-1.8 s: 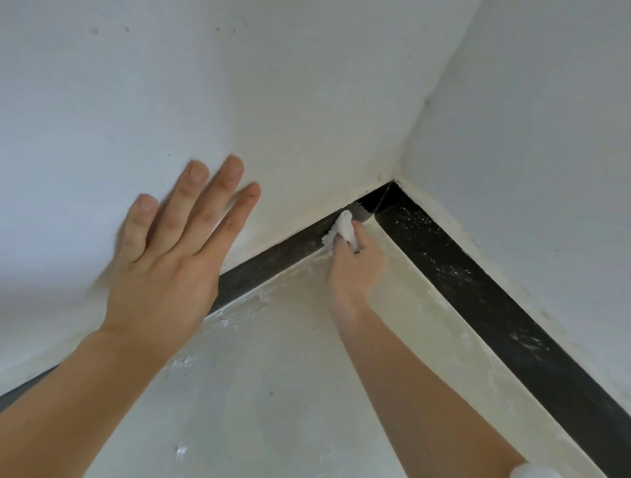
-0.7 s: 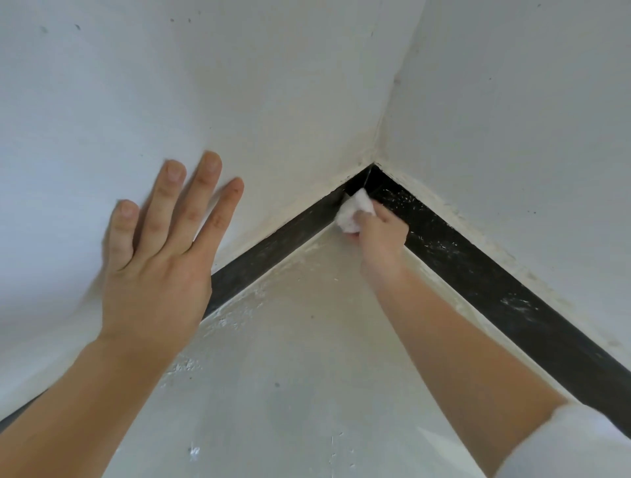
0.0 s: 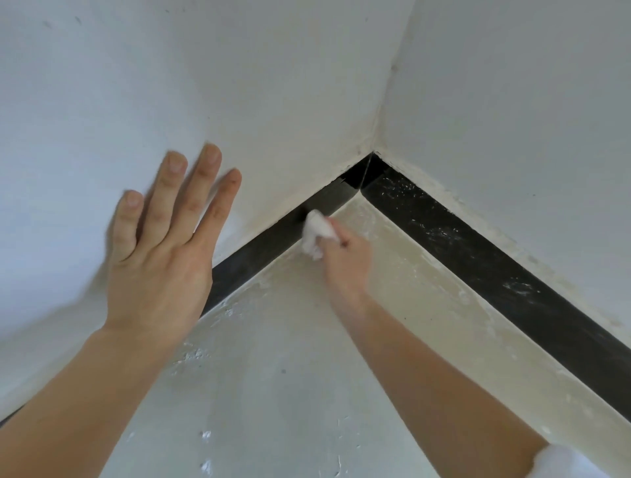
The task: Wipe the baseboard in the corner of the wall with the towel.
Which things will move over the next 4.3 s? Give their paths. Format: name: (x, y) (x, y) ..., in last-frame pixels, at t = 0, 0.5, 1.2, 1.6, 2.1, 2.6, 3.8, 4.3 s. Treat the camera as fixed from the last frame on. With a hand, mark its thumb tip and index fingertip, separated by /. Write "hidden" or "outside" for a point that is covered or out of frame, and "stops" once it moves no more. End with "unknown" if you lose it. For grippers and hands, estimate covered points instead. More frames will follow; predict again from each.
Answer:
small white towel: (317, 233) (202, 313) (150, 369) (172, 318) (153, 336) (274, 267) hidden (402, 211)
left hand: (180, 226)/(226, 162) (109, 273)/(176, 204) (50, 300)/(98, 219) outside/(91, 238) outside/(88, 246) (155, 281)/(197, 214) (305, 213)/(328, 153) (303, 212)/(326, 152)
right hand: (312, 221)/(307, 226) (203, 324)/(189, 305) (157, 349)/(152, 389) (169, 338)/(170, 312) (150, 343)/(148, 345) (271, 265)/(273, 279) (426, 254)/(420, 254) (418, 239)/(420, 238)

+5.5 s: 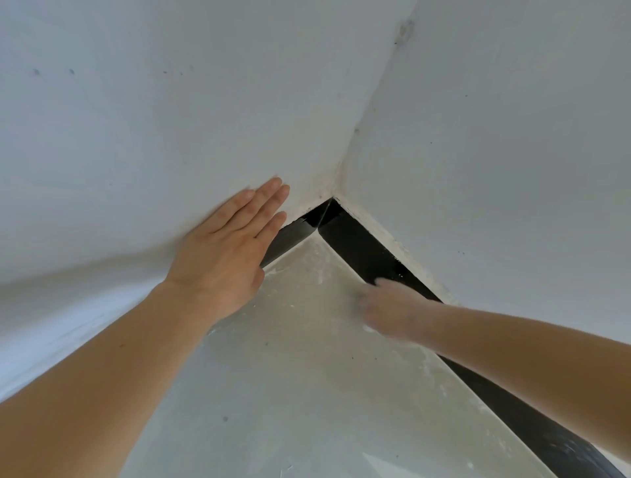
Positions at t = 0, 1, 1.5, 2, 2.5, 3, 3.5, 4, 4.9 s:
small white towel: hidden (356, 249) (397, 282) (442, 317) (451, 361) (461, 346) (400, 305) (448, 364) outside
left hand: (273, 248)/(298, 196) (265, 254)/(284, 201) (327, 287)/(342, 229) (385, 295)/(424, 260) (379, 296)/(422, 258) (375, 294)/(422, 258) (376, 292)/(423, 258) (384, 310)/(422, 261) (443, 368)/(498, 329)
right hand: (376, 314)/(375, 312) (352, 271)/(347, 269) (457, 419)/(455, 421) (449, 342)/(443, 351) (457, 417)/(451, 416) (480, 375)/(477, 377) (418, 344)/(414, 343) (513, 459)/(506, 458) outside

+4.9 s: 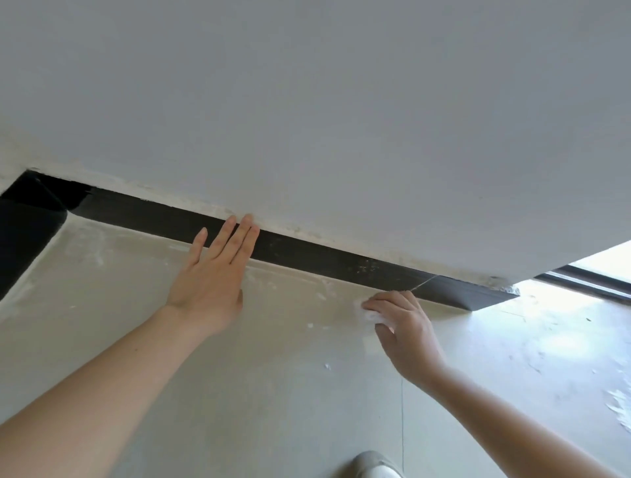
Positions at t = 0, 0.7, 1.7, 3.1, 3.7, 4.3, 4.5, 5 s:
small white towel: (374, 314) (460, 309) (439, 296) (486, 326) (365, 285) (327, 284) (396, 289) (286, 260)
left hand: (233, 274)/(250, 214) (261, 284)/(271, 221) (266, 283)/(273, 220) (269, 282)/(272, 219) (272, 280)/(271, 217) (239, 284)/(238, 220) (221, 276)/(216, 212) (205, 269)/(219, 204)
right hand: (385, 324)/(365, 311) (468, 305)/(480, 309) (432, 303)/(440, 298) (494, 321)/(492, 332) (367, 290)/(372, 287) (325, 288)/(330, 288) (393, 291)/(398, 290) (286, 269)/(288, 260)

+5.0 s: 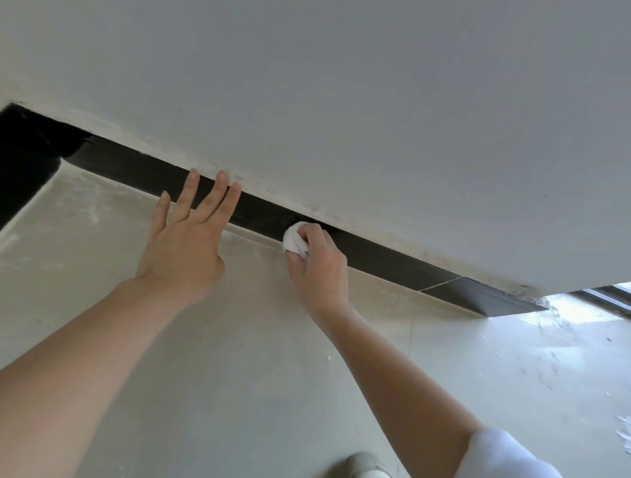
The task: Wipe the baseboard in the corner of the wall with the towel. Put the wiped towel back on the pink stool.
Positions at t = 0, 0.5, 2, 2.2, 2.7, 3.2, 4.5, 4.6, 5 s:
small white towel: (296, 240) (264, 246) (241, 270) (138, 258) hidden hidden hidden hidden hidden
left hand: (205, 240)/(227, 169) (201, 236)/(229, 165) (144, 270)/(157, 222) outside/(22, 242) unknown
right hand: (295, 250)/(298, 240) (274, 269)/(269, 253) (253, 269)/(246, 267) (180, 270)/(179, 283) unknown

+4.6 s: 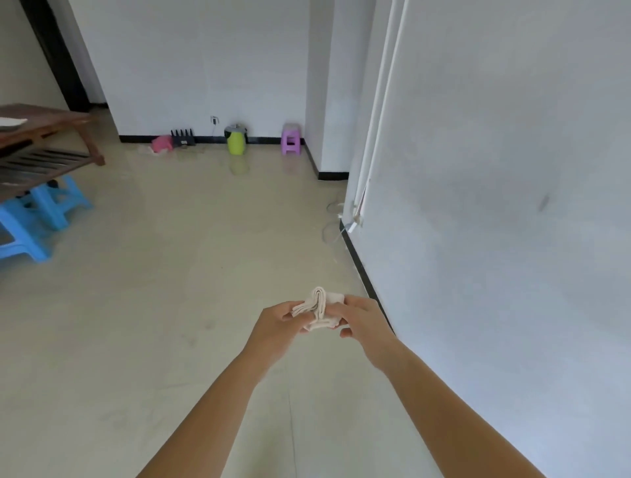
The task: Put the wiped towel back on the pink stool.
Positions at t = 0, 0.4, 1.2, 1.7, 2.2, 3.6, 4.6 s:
small white towel: (320, 309) (254, 189) (239, 119) (247, 104) (260, 94) (282, 86) (288, 124)
left hand: (314, 316)/(320, 308) (242, 187)/(248, 187) (229, 117)/(234, 121) (242, 108)/(243, 110) (255, 95)/(256, 98) (277, 88)/(278, 89) (284, 124)/(284, 123)
right hand: (327, 312)/(323, 315) (267, 194)/(268, 182) (247, 118)/(244, 119) (255, 99)/(253, 99) (266, 91)/(264, 91) (287, 84)/(286, 84) (292, 124)/(292, 124)

